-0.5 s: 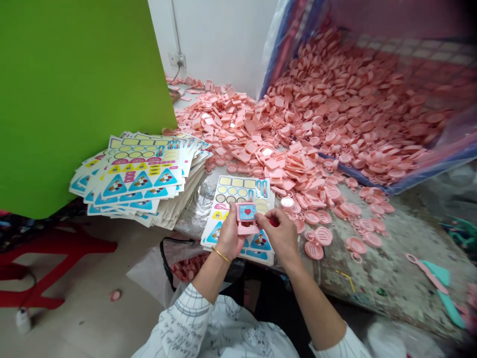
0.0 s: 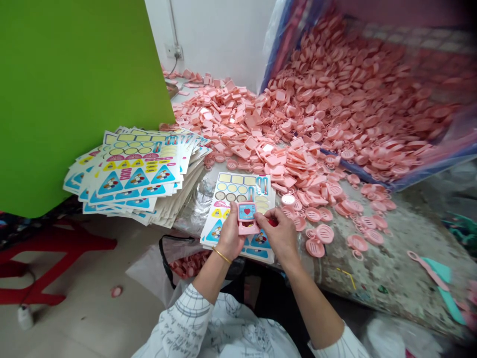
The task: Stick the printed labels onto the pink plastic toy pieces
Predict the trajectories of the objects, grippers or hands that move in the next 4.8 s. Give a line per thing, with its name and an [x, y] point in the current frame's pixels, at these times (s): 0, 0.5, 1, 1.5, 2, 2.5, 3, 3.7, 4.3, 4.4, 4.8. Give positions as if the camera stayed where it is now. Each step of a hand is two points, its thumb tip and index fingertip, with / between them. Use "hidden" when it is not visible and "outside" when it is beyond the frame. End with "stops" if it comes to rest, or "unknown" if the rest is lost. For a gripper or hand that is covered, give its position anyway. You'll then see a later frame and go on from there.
pink square toy with blue heart label: [247, 218] [253, 222] outside outside outside hidden hidden hidden hidden hidden hidden
round pink slotted toy piece: [315, 248] [315, 248] [315, 248] [339, 243] [283, 246] [242, 244] [230, 249] [217, 217] [218, 217] [217, 217] [216, 221]
round cream sticker with dark rim: [220, 196] [220, 196] [220, 196] [220, 196] [220, 196] [220, 196] [220, 196] [220, 196] [220, 196] [220, 195] [224, 206]
left hand: [234, 198]/[250, 204] [254, 211]/[253, 210] [366, 346]/[346, 338] outside [251, 237]/[261, 229] [243, 244]/[235, 244] [243, 250]/[240, 243] [222, 214]/[219, 211] [223, 213]/[220, 210] [223, 213]/[220, 210] [211, 211]/[219, 213]
right hand: [256, 213]/[264, 222] [257, 221]/[264, 226] [324, 258]/[322, 249] [346, 250]/[345, 251] [294, 254]/[287, 256] [256, 245]/[255, 241] [243, 235]/[241, 234] [232, 196]/[231, 196] [226, 195]/[232, 199] [223, 192]/[232, 196] [231, 202]/[242, 207]

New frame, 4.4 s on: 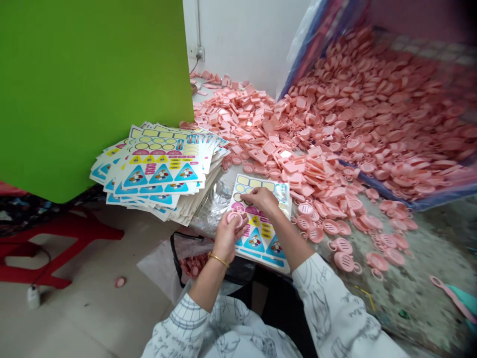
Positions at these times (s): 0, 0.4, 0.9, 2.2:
round pink slotted toy piece: [235, 219] [235, 223] [243, 234] [243, 239]
round cream sticker with dark rim: [238, 197] [246, 209] [248, 233] [244, 239]
left hand: [241, 215]/[238, 212] [231, 212]/[239, 215] [238, 225]/[242, 223] [241, 230]/[246, 229]
right hand: [241, 194]/[249, 199] [253, 205]/[263, 211] [253, 229]/[265, 233] [247, 233]/[258, 233]

